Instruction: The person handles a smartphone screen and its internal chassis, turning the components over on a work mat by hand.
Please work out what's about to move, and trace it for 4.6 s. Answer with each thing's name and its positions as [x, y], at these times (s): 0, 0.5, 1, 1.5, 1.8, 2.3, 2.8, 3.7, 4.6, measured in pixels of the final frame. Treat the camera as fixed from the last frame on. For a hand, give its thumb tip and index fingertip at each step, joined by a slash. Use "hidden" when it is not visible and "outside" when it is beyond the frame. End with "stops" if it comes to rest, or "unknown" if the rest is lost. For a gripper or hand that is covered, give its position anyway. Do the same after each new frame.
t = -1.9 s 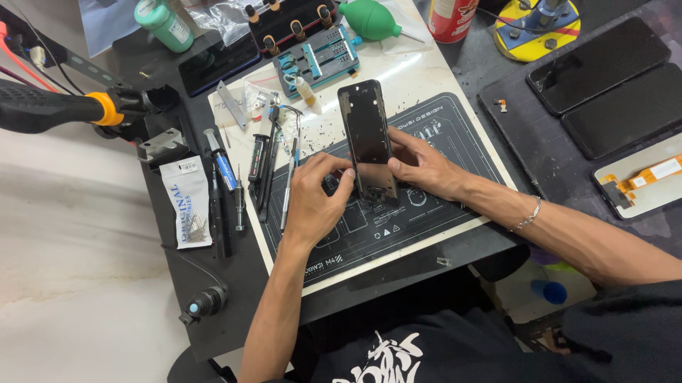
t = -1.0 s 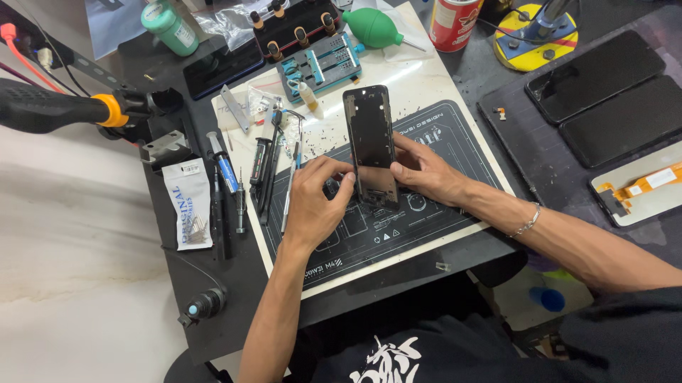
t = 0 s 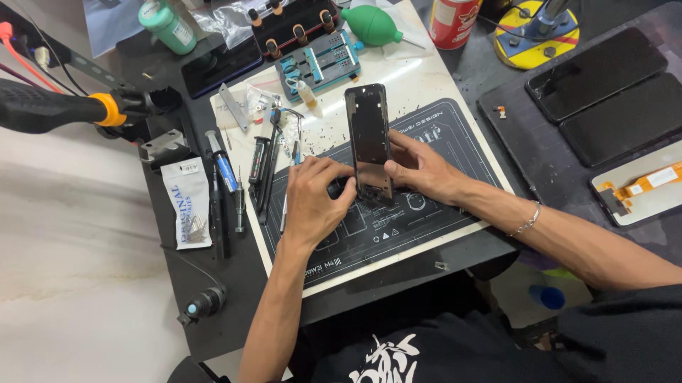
black smartphone chassis frame: [370, 145] [368, 149] [366, 147] [366, 145] [365, 145] [364, 147] [366, 148] [362, 152] [358, 154]
left hand: [352, 183]/[349, 177] [352, 183]/[348, 179] [351, 179]/[348, 176] [354, 187]/[350, 175] [354, 193]/[349, 175] [349, 186]/[348, 176] [352, 191]/[347, 178] [341, 180]/[339, 175] [331, 169]/[330, 169]
right hand: [388, 169]/[372, 136] [387, 173]/[367, 136] [385, 169]/[368, 137] [385, 168]/[365, 139] [384, 166]/[367, 138] [384, 170]/[368, 137] [384, 169]/[365, 141] [391, 159]/[369, 147] [387, 162]/[366, 152]

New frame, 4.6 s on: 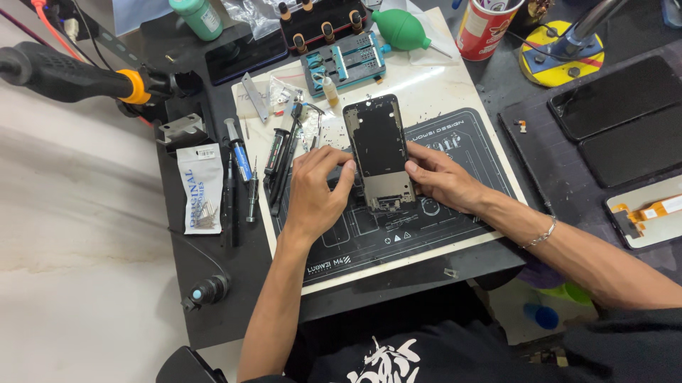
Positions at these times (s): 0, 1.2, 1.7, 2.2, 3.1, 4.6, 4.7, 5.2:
black smartphone chassis frame: [379, 152] [375, 165] [375, 169] [374, 174] [379, 173] [383, 188] [385, 183] [390, 176]
left hand: [352, 165]/[350, 164] [336, 152]/[331, 131] [334, 153]/[330, 135] [335, 158]/[333, 131] [337, 155]/[335, 131] [342, 158]/[338, 147] [343, 158]/[340, 145] [347, 165]/[341, 143]
right hand: [407, 163]/[385, 151] [407, 175]/[382, 162] [406, 178]/[381, 164] [404, 182]/[381, 166] [405, 181]/[373, 181] [405, 202]/[377, 198] [410, 191]/[376, 190] [418, 173]/[381, 183]

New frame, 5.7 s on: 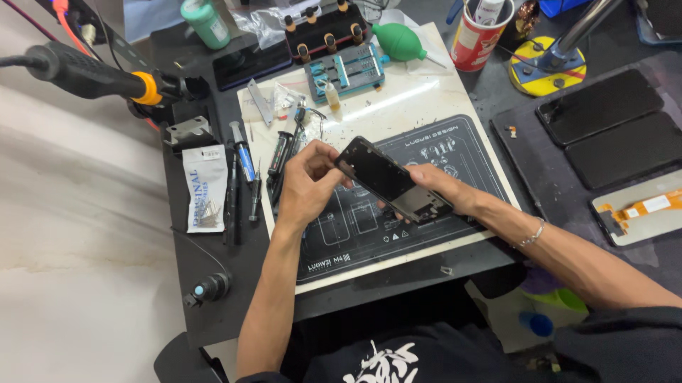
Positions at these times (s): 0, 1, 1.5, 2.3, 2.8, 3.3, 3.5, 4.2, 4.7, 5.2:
black smartphone chassis frame: [391, 181] [385, 160] [379, 162] [400, 138] [398, 138] [404, 127] [404, 129] [402, 130] [404, 138] [406, 138]
left hand: [339, 169]/[339, 160] [357, 169]/[354, 147] [354, 160]/[353, 152] [364, 176]/[359, 174] [362, 178]/[358, 174] [361, 175]/[360, 169] [355, 171]/[357, 162] [357, 172]/[352, 152] [350, 166]/[355, 153] [348, 165]/[357, 149]
right hand: [415, 169]/[380, 186] [415, 147]/[377, 168] [409, 160]/[382, 175] [424, 144]/[390, 157] [421, 145]/[391, 157] [427, 142]/[393, 150] [424, 143]/[391, 150] [399, 168]/[384, 160] [393, 180]/[381, 163] [392, 199]/[385, 162]

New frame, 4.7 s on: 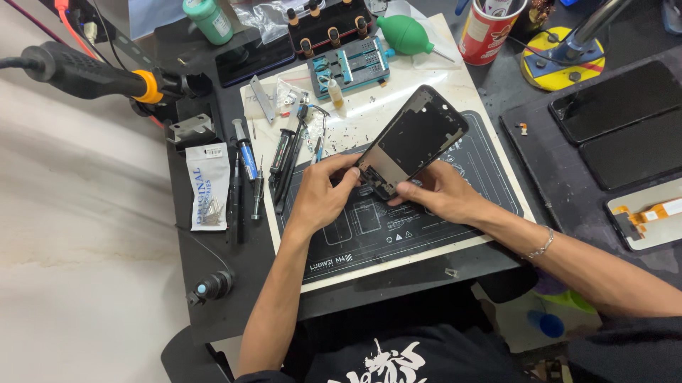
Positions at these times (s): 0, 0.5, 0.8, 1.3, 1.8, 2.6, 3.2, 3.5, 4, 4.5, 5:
black smartphone chassis frame: [411, 143] [413, 142] [419, 152] [417, 170] [410, 174] [418, 177] [421, 177] [421, 178] [419, 182] [423, 173] [422, 164]
left hand: [356, 171]/[362, 157] [354, 170]/[364, 154] [356, 172]/[367, 157] [360, 177]/[369, 161] [362, 193]/[366, 171] [361, 178]/[369, 162] [364, 177]/[366, 163] [364, 174]/[367, 158] [362, 179]/[366, 165] [367, 189]/[368, 162] [355, 178]/[362, 166]
right hand: [400, 186]/[388, 168] [398, 205]/[392, 167] [397, 204]/[395, 168] [390, 217]/[384, 157] [387, 222]/[382, 151] [391, 218]/[389, 155] [391, 217]/[389, 158] [389, 215]/[393, 154] [388, 221]/[383, 167] [393, 215]/[394, 151] [394, 213]/[391, 153]

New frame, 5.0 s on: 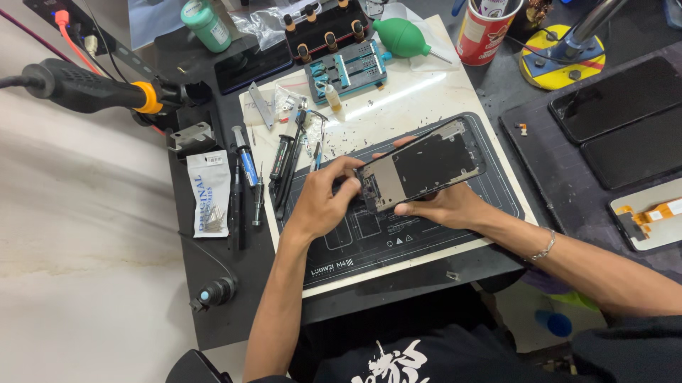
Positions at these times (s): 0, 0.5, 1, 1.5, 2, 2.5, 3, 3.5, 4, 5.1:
black smartphone chassis frame: [420, 166] [418, 169] [416, 175] [417, 171] [415, 171] [418, 166] [415, 179] [414, 188] [416, 177] [415, 173]
right hand: [392, 215]/[388, 156] [390, 216]/[385, 158] [389, 224]/[385, 155] [391, 218]/[391, 148] [391, 222]/[385, 156] [390, 216]/[390, 146] [387, 224]/[383, 156] [387, 230]/[375, 171] [390, 221]/[383, 154] [388, 218]/[387, 150]

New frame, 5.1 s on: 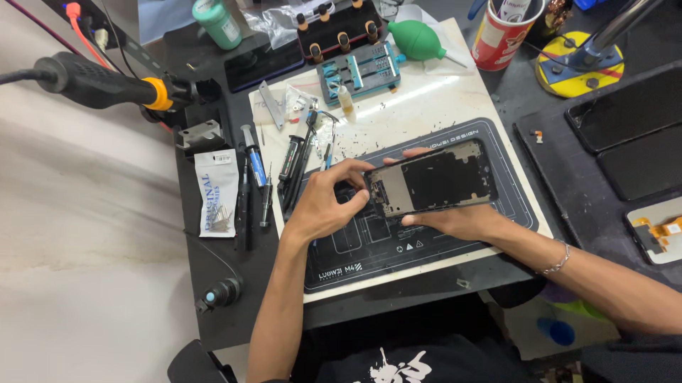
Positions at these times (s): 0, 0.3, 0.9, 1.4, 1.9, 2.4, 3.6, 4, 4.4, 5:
black smartphone chassis frame: [429, 180] [425, 199] [428, 184] [428, 177] [435, 176] [430, 163] [416, 161] [409, 163] [408, 166] [404, 172]
left hand: [365, 194]/[370, 171] [363, 195]/[366, 176] [361, 194]/[366, 183] [359, 186]/[365, 175] [367, 192]/[370, 190] [371, 194]/[372, 193] [379, 204]/[380, 200] [381, 203]/[377, 202] [383, 206]/[376, 204] [384, 197]/[373, 199]
right hand: [401, 225]/[401, 156] [397, 233]/[386, 181] [403, 233]/[394, 161] [416, 221]/[414, 183] [413, 227]/[404, 158] [424, 213]/[398, 154] [429, 198]/[393, 167] [422, 204]/[391, 169] [420, 204]/[391, 169] [416, 213]/[390, 176]

